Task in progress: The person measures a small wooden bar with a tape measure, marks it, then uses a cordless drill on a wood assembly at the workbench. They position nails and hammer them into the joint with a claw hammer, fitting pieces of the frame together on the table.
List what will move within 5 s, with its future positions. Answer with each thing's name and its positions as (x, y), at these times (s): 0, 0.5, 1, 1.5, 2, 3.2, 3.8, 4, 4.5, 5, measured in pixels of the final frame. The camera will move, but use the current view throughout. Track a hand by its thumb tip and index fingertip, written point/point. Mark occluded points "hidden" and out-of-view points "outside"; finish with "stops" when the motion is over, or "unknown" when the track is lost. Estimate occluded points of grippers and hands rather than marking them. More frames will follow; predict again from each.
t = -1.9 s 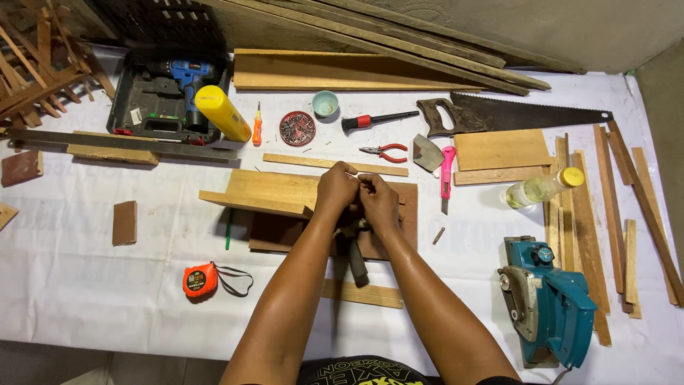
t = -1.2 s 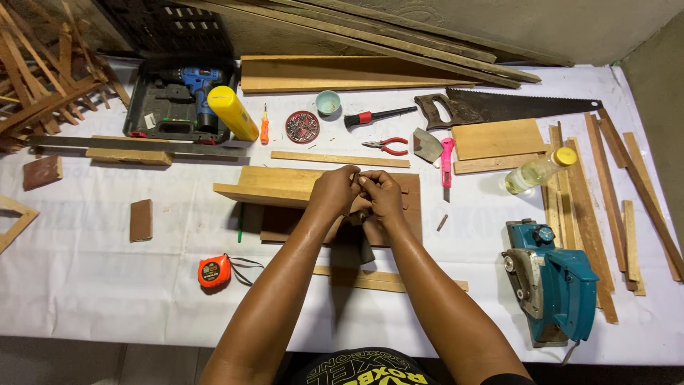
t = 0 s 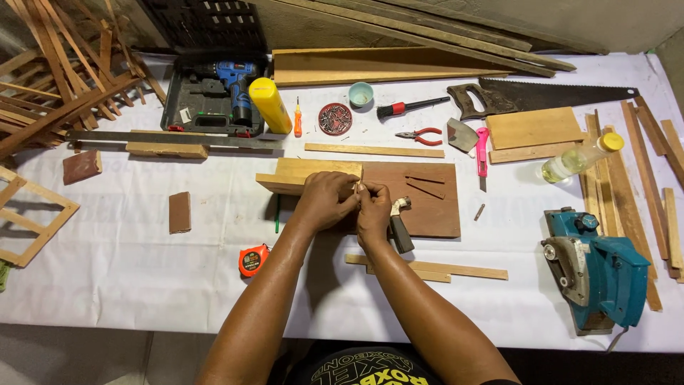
short thin wooden strip: (357, 197) (352, 207) (351, 211) (352, 213) (352, 213) (352, 212) (353, 212) (353, 211) stops
left hand: (356, 197)/(355, 179) (345, 204)/(354, 179) (344, 213)/(356, 199) (349, 210)/(357, 193) (348, 210)/(355, 196) (349, 210)/(355, 195) (348, 208)/(356, 192) (348, 208)/(356, 193) (354, 197)/(353, 177) (355, 188)/(357, 182)

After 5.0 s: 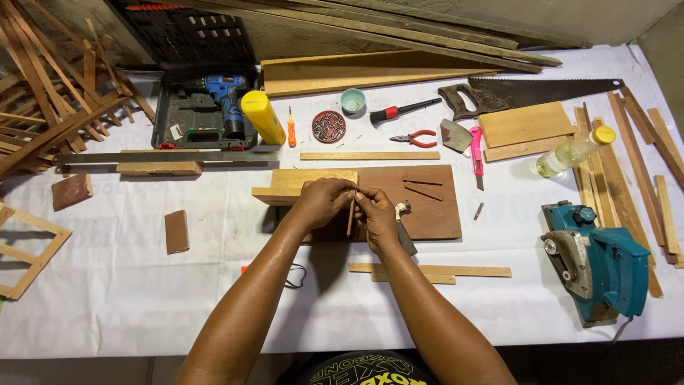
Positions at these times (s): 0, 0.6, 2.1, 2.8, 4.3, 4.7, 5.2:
claw hammer with black handle: (403, 229) (403, 229) (403, 229) (403, 229) (379, 219) (380, 220) (373, 221)
right hand: (359, 193)/(360, 191) (360, 194)/(361, 191) (362, 191)/(375, 184) (361, 190)/(367, 185) (390, 211)/(379, 213) (388, 212)/(377, 217) (381, 213)/(369, 215)

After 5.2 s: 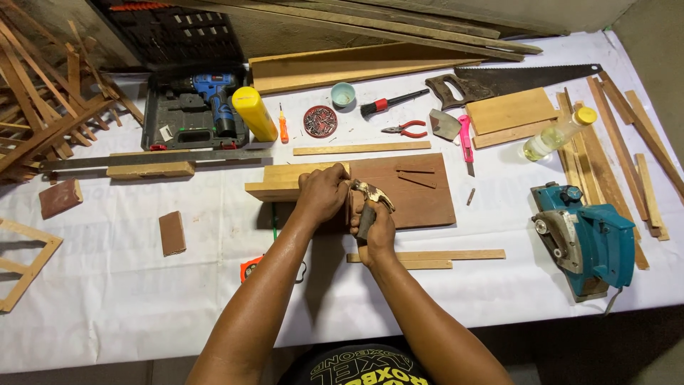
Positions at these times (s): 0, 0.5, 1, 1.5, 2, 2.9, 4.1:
claw hammer with black handle: (370, 209) (370, 181) (372, 179) (365, 208) (369, 182) (366, 180) (368, 203)
left hand: (347, 182)/(346, 179) (346, 185)/(344, 181) (345, 185)/(344, 181) (347, 185)/(345, 181) (349, 188)/(344, 181) (354, 195)/(344, 182) (351, 195)/(343, 180)
right hand: (376, 202)/(365, 205) (352, 182)/(369, 177) (356, 180)/(367, 174) (367, 198)/(364, 200) (353, 182)/(365, 176) (353, 180)/(363, 169) (370, 194)/(367, 198)

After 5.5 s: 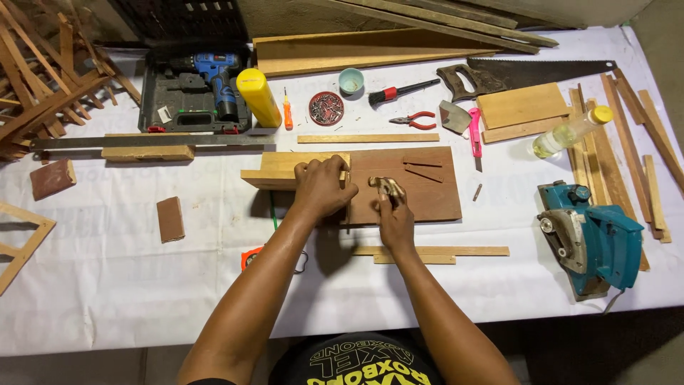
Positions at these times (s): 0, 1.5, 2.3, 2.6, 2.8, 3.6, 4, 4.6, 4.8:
claw hammer with black handle: (388, 196) (399, 212) stops
short thin wooden strip: (348, 209) (345, 198) (345, 198) (345, 198) (345, 198) (339, 204) (337, 197) (337, 192) (336, 190)
left hand: (352, 186)/(343, 170) (351, 124)/(347, 121) (313, 124)/(315, 124) (318, 118)/(318, 119) (324, 117)/(322, 114) (336, 181)/(324, 187) (341, 192)/(324, 175) (342, 195)/(334, 168) (341, 193)/(334, 170)
right hand: (385, 193)/(379, 204) (359, 127)/(358, 119) (325, 125)/(324, 119) (326, 120)/(327, 113) (328, 115)/(331, 113) (341, 176)/(339, 176) (345, 184)/(341, 183) (344, 175)/(342, 174) (341, 175)/(339, 173)

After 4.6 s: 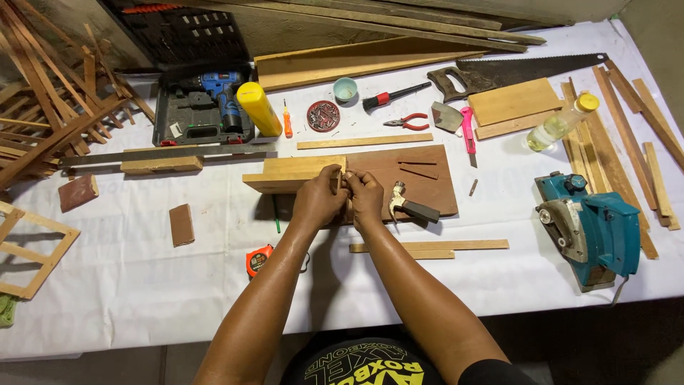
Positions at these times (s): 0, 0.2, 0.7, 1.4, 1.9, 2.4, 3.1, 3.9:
claw hammer with black handle: (410, 207) (410, 207) (410, 207) (410, 207) (410, 207) (410, 207) (410, 207) (377, 185)
short thin wooden strip: (341, 188) (340, 187) (334, 193) (334, 194) (333, 193) (332, 193) (330, 199) (333, 202)
left hand: (345, 191)/(337, 167) (344, 190)/(337, 168) (330, 177)/(331, 167) (331, 179)/(333, 167) (330, 180)/(333, 168) (328, 179)/(331, 167) (334, 180)/(340, 157) (340, 174)/(349, 161)
right hand: (348, 174)/(346, 173) (345, 174)/(343, 172) (339, 175)/(337, 174) (340, 173)/(337, 176) (340, 173)/(337, 175) (341, 178)/(339, 173) (352, 185)/(352, 179) (373, 191)/(376, 184)

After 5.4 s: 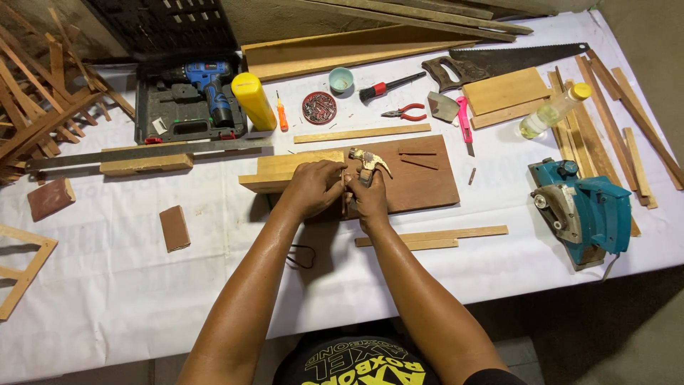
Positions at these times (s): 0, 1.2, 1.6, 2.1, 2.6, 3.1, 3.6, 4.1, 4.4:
claw hammer with black handle: (367, 171) (387, 181) (386, 184) (396, 192) stops
right hand: (348, 176)/(356, 171) (387, 186)/(394, 173) (379, 205)/(381, 198) (350, 177)/(355, 176) (345, 176)/(349, 171) (343, 174)/(349, 168) (345, 172)/(354, 170) (344, 175)/(357, 166) (357, 172)/(362, 166)

